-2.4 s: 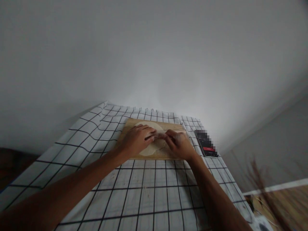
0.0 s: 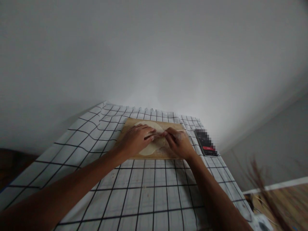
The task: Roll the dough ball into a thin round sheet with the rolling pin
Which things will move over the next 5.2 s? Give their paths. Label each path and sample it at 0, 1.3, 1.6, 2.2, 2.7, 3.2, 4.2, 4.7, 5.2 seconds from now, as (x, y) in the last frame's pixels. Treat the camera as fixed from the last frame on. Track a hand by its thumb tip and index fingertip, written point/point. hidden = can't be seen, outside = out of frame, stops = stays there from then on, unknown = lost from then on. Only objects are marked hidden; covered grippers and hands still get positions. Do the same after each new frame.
wooden rolling pin: (160, 135) (161, 140) (160, 136) (160, 135) (161, 133) (163, 132) (161, 134) (157, 132) (154, 125)
left hand: (155, 136)/(157, 133) (157, 140)/(160, 139) (158, 136)/(159, 136) (156, 136)/(160, 135) (153, 134)/(157, 133) (154, 135)/(156, 134) (152, 135)/(155, 134) (151, 134)/(154, 133) (146, 127)/(150, 125)
right hand: (165, 135)/(163, 139) (166, 142)/(167, 140) (165, 136)/(165, 137) (166, 135)/(167, 136) (171, 132)/(169, 132) (174, 132)/(173, 129) (171, 136)/(170, 133) (167, 128)/(165, 124) (160, 118)/(159, 117)

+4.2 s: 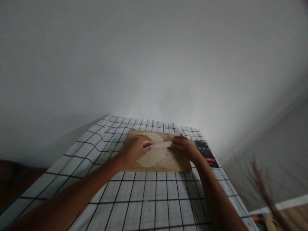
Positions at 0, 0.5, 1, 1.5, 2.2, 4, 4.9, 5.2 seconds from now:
wooden rolling pin: (162, 144) (158, 142) (155, 135) (161, 138) (163, 148) (159, 141) (157, 143) (154, 146)
left hand: (153, 145)/(157, 144) (153, 144)/(155, 143) (148, 137)/(151, 136) (154, 142)/(159, 140) (151, 146)/(161, 144) (155, 127)/(157, 125) (149, 132)/(152, 128) (139, 140)/(146, 134)
right hand: (172, 146)/(171, 143) (168, 138)/(166, 134) (161, 128)/(160, 127) (167, 134)/(165, 131) (171, 152)/(170, 148) (167, 141)/(165, 146) (162, 146)/(160, 143) (160, 148)/(158, 146)

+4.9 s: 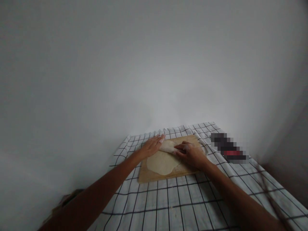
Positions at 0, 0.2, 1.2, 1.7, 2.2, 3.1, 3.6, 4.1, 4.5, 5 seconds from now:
wooden rolling pin: (171, 149) (169, 153) (172, 148) (173, 147) (172, 139) (173, 136) (173, 137) (170, 146) (169, 153) (168, 154)
left hand: (162, 142)/(165, 137) (155, 152)/(159, 144) (166, 136)/(166, 131) (168, 135)/(169, 131) (154, 129)/(157, 132) (160, 141)/(159, 140) (158, 140)/(159, 140) unknown
right hand: (175, 151)/(174, 149) (173, 154)/(173, 153) (175, 150)/(175, 150) (177, 149)/(177, 147) (181, 146)/(181, 144) (182, 143)/(182, 142) (181, 144)/(182, 143) (180, 147)/(181, 148) (181, 151)/(183, 152) (177, 153)/(180, 155)

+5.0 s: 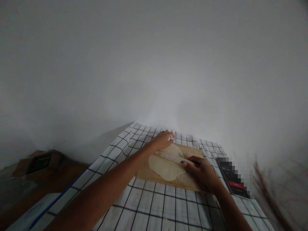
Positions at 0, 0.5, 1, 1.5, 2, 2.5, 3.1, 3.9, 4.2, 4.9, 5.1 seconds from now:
wooden rolling pin: (174, 158) (174, 158) (172, 164) (174, 167) (174, 173) (175, 177) (174, 169) (175, 173) (175, 173) (176, 175) (176, 175)
left hand: (174, 139)/(175, 137) (171, 140)/(171, 139) (168, 148)/(169, 145) (168, 155)/(169, 147) (165, 167)/(168, 154) (165, 171)/(167, 157) (167, 159)/(168, 150) (168, 168)/(170, 158) (168, 165)/(171, 156) stops
right hand: (186, 162)/(185, 165) (189, 158)/(183, 158) (187, 159)/(183, 161) (186, 160)/(182, 160) (185, 165)/(184, 172) (185, 169)/(186, 175) (188, 163)/(184, 161) (186, 165)/(184, 165) (184, 165)/(184, 167) (188, 175)/(178, 176) (186, 173)/(178, 176)

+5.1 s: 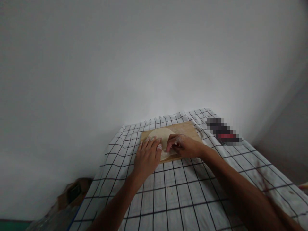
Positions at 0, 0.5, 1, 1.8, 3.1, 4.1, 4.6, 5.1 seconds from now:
wooden rolling pin: (168, 153) (168, 153) (168, 154) (168, 147) (168, 148) (169, 141) (169, 145) (169, 139)
left hand: (159, 147)/(161, 140) (160, 147)/(162, 140) (160, 147)/(161, 140) (159, 140)/(160, 133) (159, 140)/(161, 134) (160, 130)/(160, 125) (162, 137)/(162, 131) (162, 130)/(161, 126)
right hand: (175, 148)/(168, 154) (177, 147)/(170, 153) (176, 149)/(170, 156) (175, 137)/(175, 138) (176, 141)/(175, 137) (175, 127)/(176, 128) (177, 137)/(175, 131) (174, 126)/(176, 128)

